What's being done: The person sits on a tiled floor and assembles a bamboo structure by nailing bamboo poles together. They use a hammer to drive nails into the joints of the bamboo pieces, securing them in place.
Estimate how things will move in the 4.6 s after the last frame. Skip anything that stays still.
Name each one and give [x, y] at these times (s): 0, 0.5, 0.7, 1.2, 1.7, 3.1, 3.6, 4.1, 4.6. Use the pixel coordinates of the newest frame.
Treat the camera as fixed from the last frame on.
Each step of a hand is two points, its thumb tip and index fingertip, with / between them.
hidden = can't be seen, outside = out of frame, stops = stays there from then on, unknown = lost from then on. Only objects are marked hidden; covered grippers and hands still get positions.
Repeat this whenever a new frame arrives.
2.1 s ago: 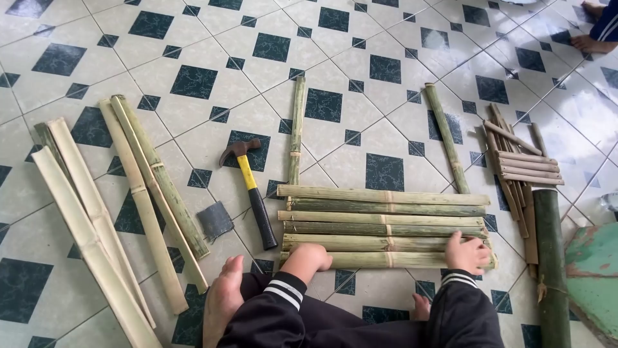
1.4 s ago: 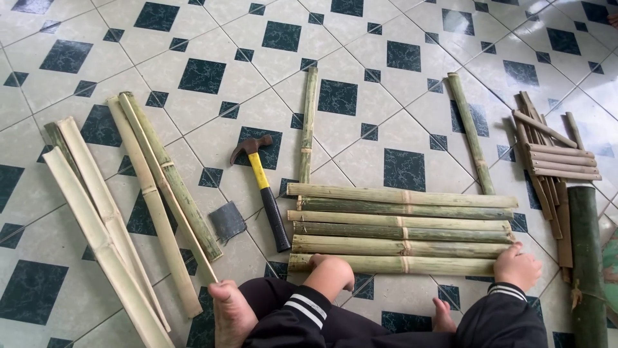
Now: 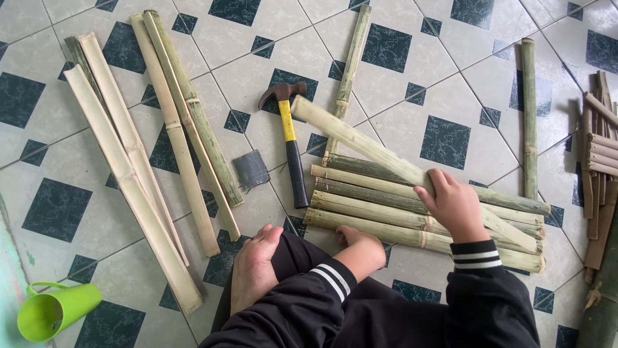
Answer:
claw hammer with yellow and black handle: [291, 140] [291, 140] [291, 140] [291, 140] [291, 140] [290, 184] [299, 180] [322, 184] [479, 242]
split bamboo slat: [417, 176] [366, 214] [365, 211] [376, 234] [338, 205] [251, 116] [239, 111] [255, 124] [318, 204]
left hand: [368, 260]/[359, 248] [365, 252]/[359, 241] [377, 256]/[366, 253] [300, 225]/[306, 193] [267, 201]/[272, 188] [209, 162]/[210, 151] [208, 174]/[204, 159] [208, 175]/[208, 162] [254, 195]/[263, 189]
right hand: [416, 189]/[429, 176] [358, 223]/[365, 207] [343, 220]/[351, 203] [347, 233]/[354, 216] [349, 209]/[353, 204] [294, 212]/[295, 205] [293, 209]/[293, 204] [318, 187]/[317, 207] [460, 265]/[453, 280]

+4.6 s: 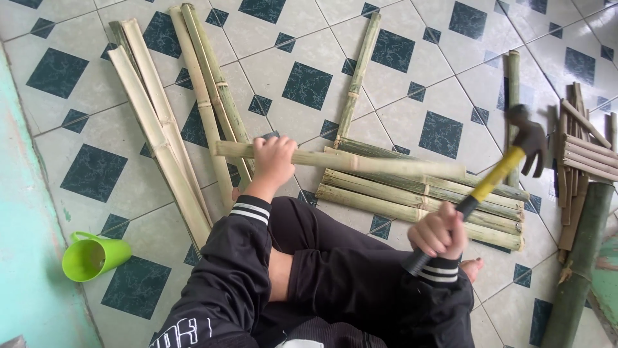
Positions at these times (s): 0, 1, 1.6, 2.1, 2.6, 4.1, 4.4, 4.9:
claw hammer with yellow and black handle: [478, 193] [471, 202] [432, 191] [436, 192] [433, 189] [413, 176] [383, 195] [387, 202]
split bamboo slat: [343, 161] [365, 191] [361, 186] [361, 186] [368, 184] [365, 175] stops
left hand: [284, 157]/[292, 151] [326, 179]/[315, 180] [318, 190]/[316, 180] [319, 184]/[318, 179] [319, 178]/[324, 174] [319, 170]/[323, 159] [315, 166]/[309, 165] [317, 170]/[319, 160]
right hand: [461, 212]/[454, 225] [455, 211]/[455, 226] [408, 209]/[414, 216] [414, 200]/[419, 210] [411, 200]/[417, 212] [392, 206]/[388, 205] [401, 209]/[397, 190] [394, 216]/[405, 220]

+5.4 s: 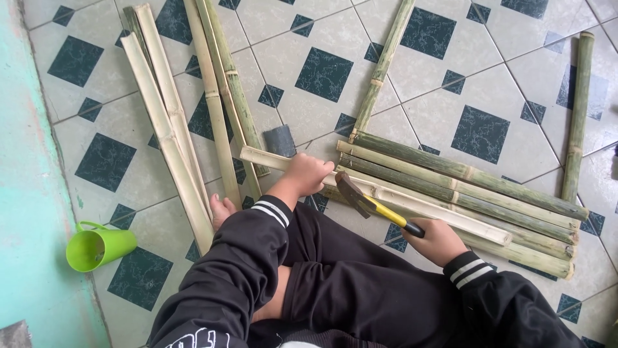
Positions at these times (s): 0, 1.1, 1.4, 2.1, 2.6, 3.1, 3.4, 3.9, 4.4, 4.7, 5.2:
claw hammer with yellow and black handle: [395, 217] [394, 217] [393, 193] [402, 169] [391, 168] [383, 167] [385, 163] [385, 158] [384, 157] [385, 153] [387, 149]
split bamboo slat: [375, 190] [370, 189] [373, 160] [305, 105] stops
left hand: [318, 180]/[323, 169] [317, 180]/[319, 172] [314, 168]/[319, 159] [336, 186]/[328, 160] [334, 186]/[325, 180] [337, 180]/[330, 176] [338, 171]/[333, 167] [342, 155]/[341, 147] [342, 153]/[338, 138] [338, 146]/[340, 137] [339, 144]/[339, 139]
right hand: [404, 233]/[412, 241] [408, 229]/[419, 238] [385, 204]/[398, 226] [391, 185]/[393, 207] [385, 183]/[397, 202] [380, 182]/[389, 200] [382, 179]/[390, 196] [380, 175]/[389, 193] [382, 175]/[389, 191] [382, 171]/[389, 189] [381, 168]/[388, 184]

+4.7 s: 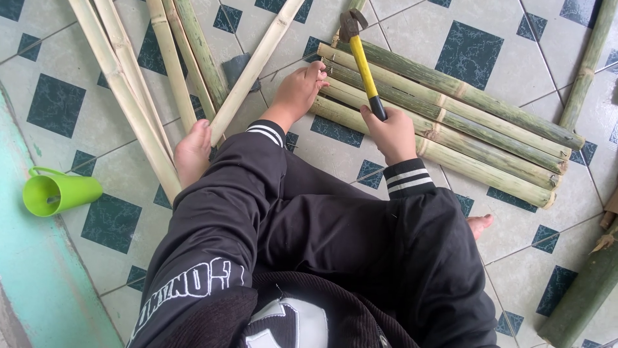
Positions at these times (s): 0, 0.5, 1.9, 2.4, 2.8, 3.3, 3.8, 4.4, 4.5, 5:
claw hammer with yellow and black handle: [370, 87] [372, 82] [370, 80] [377, 78] [374, 80] [359, 92] [354, 98] [359, 101] [359, 102] [365, 102]
left hand: [320, 81]/[321, 68] [321, 77]/[320, 72] [317, 86]/[320, 75] [326, 82]/[306, 83] [327, 79]/[307, 82] [334, 69]/[314, 71] [336, 60]/[324, 59] [335, 60]/[323, 63] [337, 60]/[324, 62] [341, 63]/[326, 65]
right hand: [365, 109]/[372, 130] [364, 105]/[372, 125] [364, 103]/[371, 120] [369, 103]/[373, 119] [368, 106]/[374, 123] [359, 114]/[371, 131] [353, 119]/[364, 137] [355, 124]/[366, 141] stops

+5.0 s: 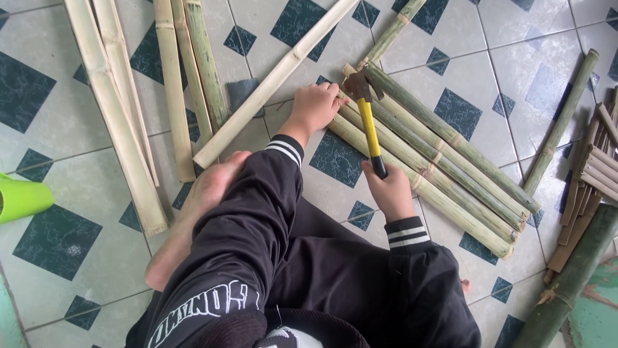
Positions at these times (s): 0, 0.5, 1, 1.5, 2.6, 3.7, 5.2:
claw hammer with yellow and black handle: [373, 144] [368, 145] [368, 146] [367, 146] [368, 151] [397, 145] [371, 142]
left hand: [347, 100]/[330, 98] [343, 102]/[330, 98] [340, 103]/[331, 99] [342, 103]/[332, 99] [345, 101]/[337, 97] [354, 100]/[349, 99] [344, 93]/[341, 85]
right hand: [363, 165]/[372, 183] [361, 167]/[370, 185] [361, 168]/[370, 187] [360, 169]/[369, 187] [363, 171]/[372, 190] [385, 153]/[386, 173] [368, 163]/[374, 182]

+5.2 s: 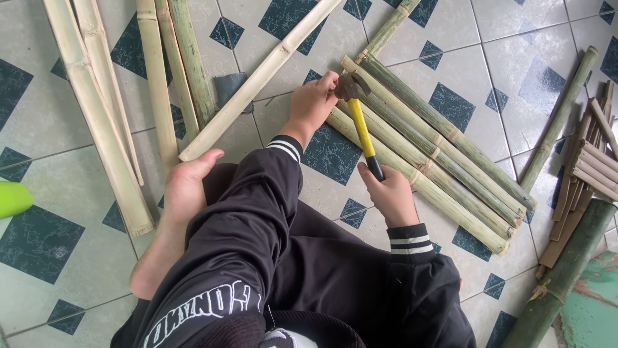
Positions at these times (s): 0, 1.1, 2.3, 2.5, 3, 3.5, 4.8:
left hand: [337, 94]/[334, 85] [343, 95]/[337, 73] [346, 89]/[338, 70] [344, 91]/[340, 69] [344, 89]/[339, 68] [341, 92]/[336, 76] [339, 96]/[334, 86]

